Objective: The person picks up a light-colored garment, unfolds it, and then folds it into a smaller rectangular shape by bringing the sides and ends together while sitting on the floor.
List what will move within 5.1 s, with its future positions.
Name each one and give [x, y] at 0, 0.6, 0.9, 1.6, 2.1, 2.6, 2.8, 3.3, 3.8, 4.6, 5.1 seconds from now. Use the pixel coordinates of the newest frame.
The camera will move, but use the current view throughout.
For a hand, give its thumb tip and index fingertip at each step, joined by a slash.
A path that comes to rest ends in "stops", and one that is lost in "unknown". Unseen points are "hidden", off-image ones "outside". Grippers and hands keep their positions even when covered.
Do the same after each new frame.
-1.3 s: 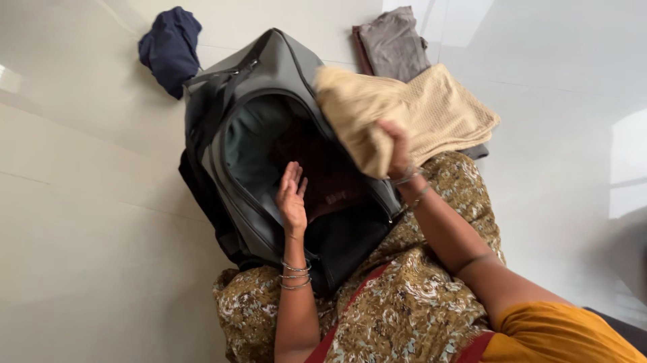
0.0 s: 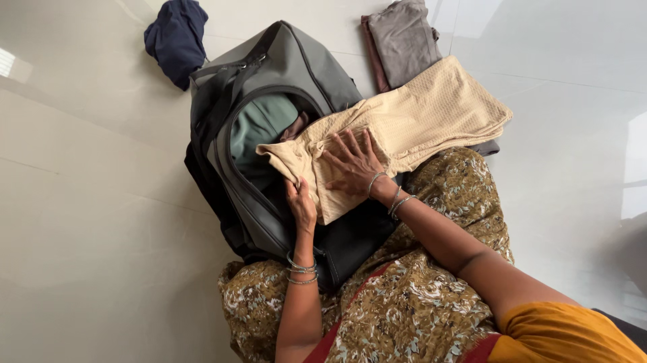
beige textured garment: [394, 131] [411, 126] [402, 133] [390, 129] [397, 129] [399, 126] [400, 124] [403, 127] [399, 128] [381, 131] [380, 131]
left hand: [303, 179]/[293, 166] [357, 191]/[348, 166] [323, 179]/[318, 168] [332, 190]/[308, 173] [336, 189]/[335, 185] [344, 196]/[332, 189] [348, 195]/[318, 174] [326, 187]/[314, 167] [317, 191]/[299, 158] [320, 190]/[286, 163] [305, 192]/[282, 166]
right hand: [326, 190]/[322, 151] [361, 135]/[359, 126] [323, 147]/[320, 139] [340, 159]/[337, 155] [336, 153]/[336, 144] [332, 175]/[315, 153] [334, 162]/[319, 144] [328, 168]/[318, 148] [325, 172]/[317, 144] [350, 162]/[348, 137] [426, 156]/[399, 145]

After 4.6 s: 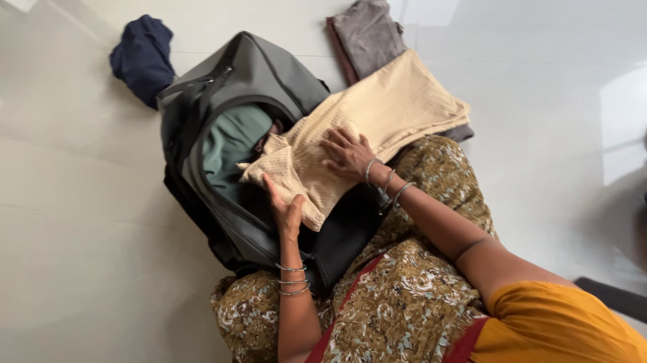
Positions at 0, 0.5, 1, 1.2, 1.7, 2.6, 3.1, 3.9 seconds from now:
beige textured garment: [356, 129] [355, 129] [357, 136] [357, 134] [360, 137] [349, 148] [364, 133] [363, 136]
left hand: [300, 194]/[264, 171] [286, 198]/[260, 174] [286, 199]/[261, 175] [290, 198]/[263, 174] [301, 197]/[267, 182] [314, 200]/[257, 176] [309, 192]/[307, 178] [352, 198]/[322, 162]
right hand: [329, 163]/[324, 138] [403, 150]/[375, 141] [393, 172]/[387, 165] [360, 145]/[356, 131] [322, 175]/[314, 142] [284, 185]/[291, 149] [337, 116]/[331, 115] [349, 111]/[348, 101]

